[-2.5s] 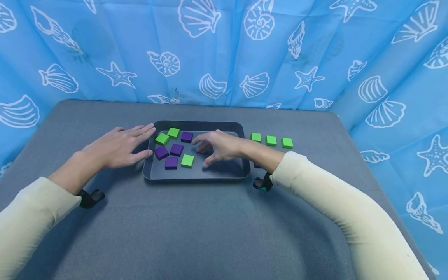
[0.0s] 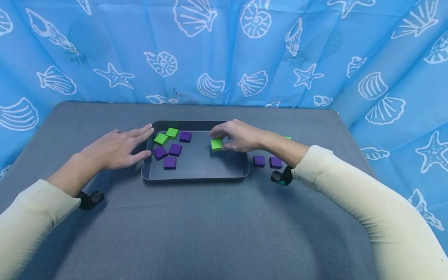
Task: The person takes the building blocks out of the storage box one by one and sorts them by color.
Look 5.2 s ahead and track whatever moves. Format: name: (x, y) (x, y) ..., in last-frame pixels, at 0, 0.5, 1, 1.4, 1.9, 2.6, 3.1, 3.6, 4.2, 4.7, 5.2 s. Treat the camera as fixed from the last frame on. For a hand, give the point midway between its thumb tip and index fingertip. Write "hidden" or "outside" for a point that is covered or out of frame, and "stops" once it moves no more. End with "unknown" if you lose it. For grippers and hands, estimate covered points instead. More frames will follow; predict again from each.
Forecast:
green square block: (217, 145) (241, 140) (269, 138) (289, 137) (300, 141) stops
right hand: (220, 142) (245, 138) (274, 136) (296, 134) (307, 139) (299, 134) (262, 122) (220, 133) (201, 141) (198, 138) (191, 135)

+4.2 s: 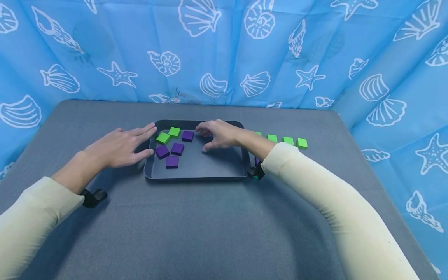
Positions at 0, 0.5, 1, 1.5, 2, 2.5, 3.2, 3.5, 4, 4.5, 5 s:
purple square block: (188, 136) (188, 136) (188, 136) (188, 136) (194, 141) (209, 144) (245, 141) (259, 146) (286, 154) (292, 160) (291, 162)
right hand: (203, 140) (200, 137) (193, 134) (192, 134) (198, 138) (212, 140) (248, 138) (265, 142) (291, 151) (298, 158) (297, 161)

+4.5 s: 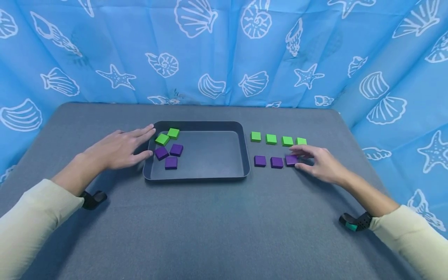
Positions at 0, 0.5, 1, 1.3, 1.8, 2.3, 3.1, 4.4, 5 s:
purple square block: (176, 150) (176, 150) (176, 150) (176, 150) (176, 150) (176, 150) (176, 149) (195, 147) (234, 147)
right hand: (297, 158) (296, 161) (277, 138) (249, 135) (208, 137) (190, 144) (180, 145) (199, 146) (238, 147)

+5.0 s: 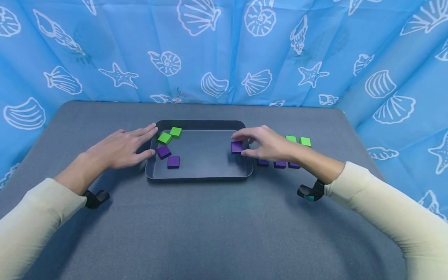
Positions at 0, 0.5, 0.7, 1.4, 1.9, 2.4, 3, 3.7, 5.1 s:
purple square block: (237, 147) (266, 149) (281, 151) (309, 159) (309, 163) stops
right hand: (240, 146) (271, 149) (287, 151) (314, 158) (315, 162) (301, 148) (248, 140) (201, 143) (177, 159)

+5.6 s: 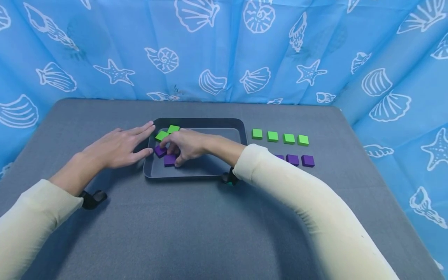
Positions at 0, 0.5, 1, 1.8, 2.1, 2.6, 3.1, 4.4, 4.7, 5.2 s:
purple square block: (170, 160) (177, 159) (200, 151) (255, 141) (276, 141) (304, 149) (324, 157) (323, 162) stops
right hand: (171, 156) (179, 155) (203, 148) (259, 138) (280, 138) (309, 146) (328, 155) (274, 139) (245, 140) (215, 140)

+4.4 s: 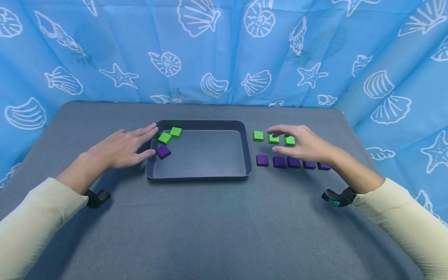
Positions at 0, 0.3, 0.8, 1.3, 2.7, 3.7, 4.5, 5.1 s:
purple square block: (163, 152) (163, 152) (163, 152) (163, 152) (163, 152) (163, 151) (198, 137) (234, 127)
right hand: (274, 141) (245, 141) (216, 141) (198, 145) (170, 148) (168, 146) (203, 134) (239, 125)

